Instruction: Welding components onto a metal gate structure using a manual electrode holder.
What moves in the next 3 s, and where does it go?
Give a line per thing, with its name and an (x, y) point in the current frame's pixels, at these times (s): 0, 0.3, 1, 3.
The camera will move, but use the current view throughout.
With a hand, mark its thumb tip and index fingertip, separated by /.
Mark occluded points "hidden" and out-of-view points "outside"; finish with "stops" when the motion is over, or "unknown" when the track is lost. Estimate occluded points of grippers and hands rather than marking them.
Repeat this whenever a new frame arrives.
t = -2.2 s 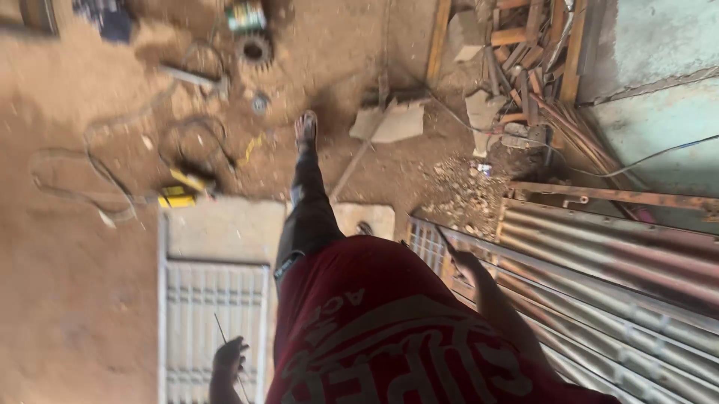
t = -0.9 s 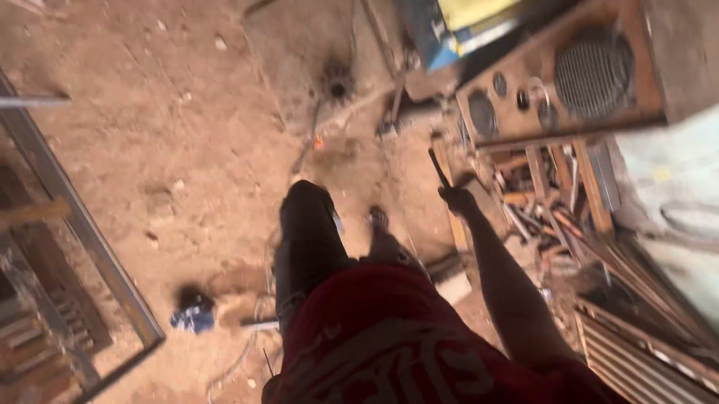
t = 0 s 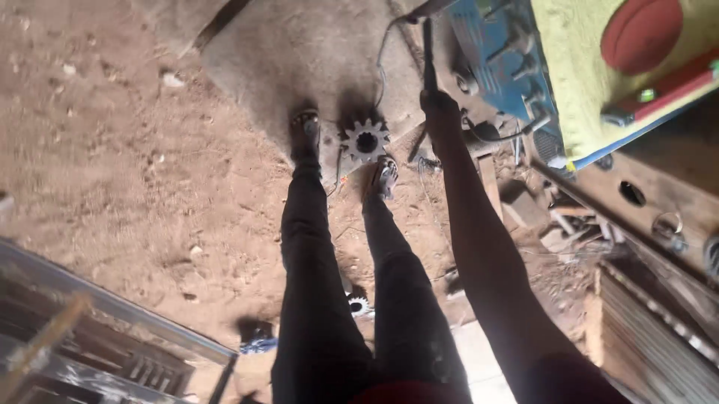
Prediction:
spare welding electrode: (288, 389) (252, 366) (251, 361) (246, 362)
short dark metal bar: (429, 62) (419, 40) (364, 72) (438, 104)
right hand: (421, 86)/(424, 92) (412, 63)/(413, 66) (365, 100)/(361, 97) (447, 149)/(441, 136)

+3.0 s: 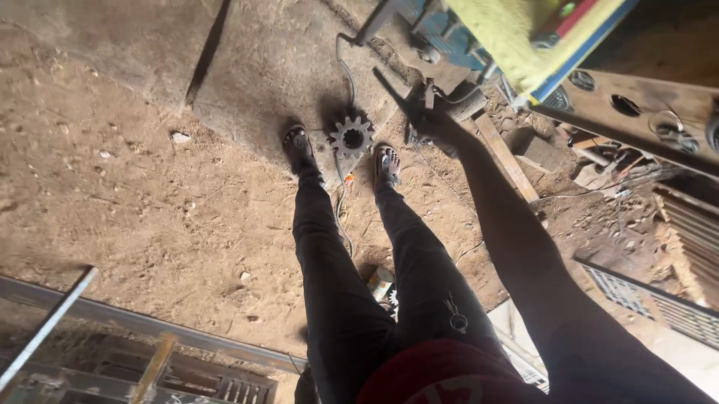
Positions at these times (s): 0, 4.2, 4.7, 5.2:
spare welding electrode: (295, 366) hidden hidden (444, 289)
right hand: (415, 132)/(409, 122) outside outside outside

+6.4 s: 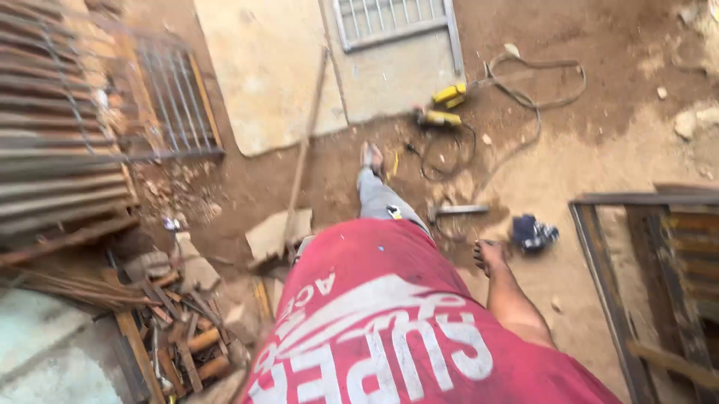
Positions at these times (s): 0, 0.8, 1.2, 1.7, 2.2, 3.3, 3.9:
yellow electrode holder: (452, 94) (452, 94) (452, 94) (452, 94) hidden (371, 102) (366, 107)
spare welding electrode: hidden (213, 76) outside (351, 98) (351, 84) (348, 72) (343, 73)
left hand: (263, 296)/(266, 289) (214, 87)/(219, 89) outside (349, 98)/(347, 101) (348, 83)/(347, 88) (354, 72)/(358, 76) (350, 72)/(354, 76)
right hand: (478, 244)/(476, 245) (462, 210)/(461, 215) (398, 140)/(402, 138) (432, 67)/(436, 66) unknown

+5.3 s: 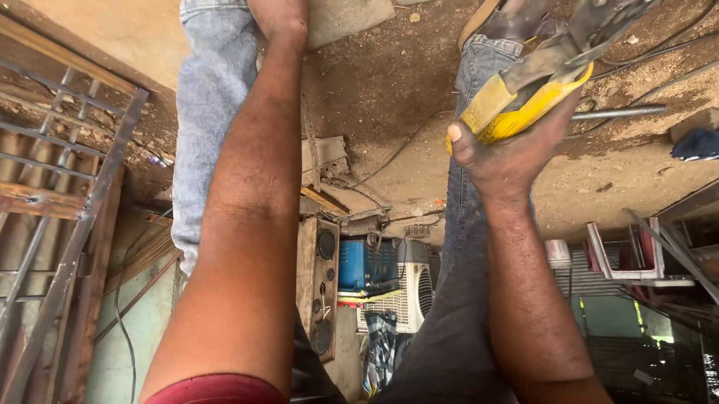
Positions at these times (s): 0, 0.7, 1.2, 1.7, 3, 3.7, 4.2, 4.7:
yellow electrode holder: (528, 95) (531, 88) (526, 85) (495, 90) (490, 87) (509, 89) (466, 89) (473, 81)
spare welding electrode: hidden outside outside outside outside (347, 61) (380, 124) (380, 113)
long rusty rebar: (311, 140) outside outside outside outside outside stops
left hand: outside outside outside outside outside (360, 65)/(370, 96) (409, 122)/(407, 150) (419, 117)/(390, 155)
right hand: (452, 130)/(558, 66) (454, 128)/(551, 62) (449, 123)/(554, 58) (433, 128)/(517, 62) (428, 125)/(512, 64) (451, 122)/(516, 70) (414, 127)/(482, 72) (410, 121)/(483, 67)

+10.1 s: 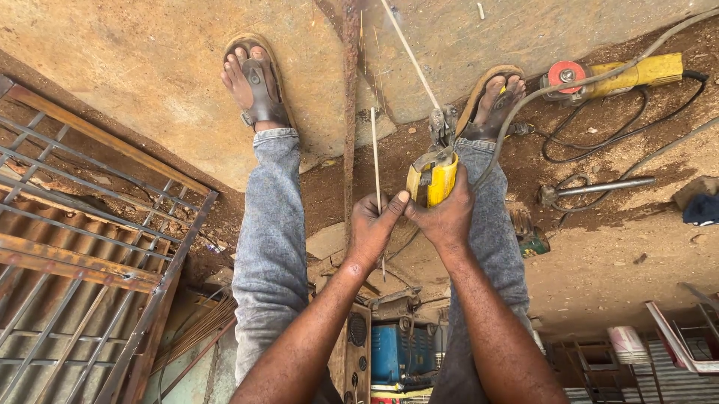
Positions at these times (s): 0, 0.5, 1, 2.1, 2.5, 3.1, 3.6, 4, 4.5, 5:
yellow electrode holder: (434, 173) (434, 176) (434, 174) (434, 172) (434, 172) (516, 177) outside outside outside outside
spare welding electrode: (379, 194) (378, 197) (379, 195) (379, 194) (380, 195) (406, 184) (574, 220) (472, 17) outside outside
left hand: (404, 197)/(384, 220) (405, 198)/(385, 222) (405, 198)/(385, 221) (405, 198)/(386, 220) (404, 198)/(386, 222) (418, 186)/(430, 194) (599, 277)/(570, 258) (497, 61)/(476, 57) (498, 22)/outside (508, 13)/outside
right hand: (397, 202)/(439, 163) (399, 203)/(440, 166) (398, 201)/(440, 165) (399, 201)/(441, 163) (398, 200)/(441, 164) (468, 192)/(536, 162) outside outside outside outside

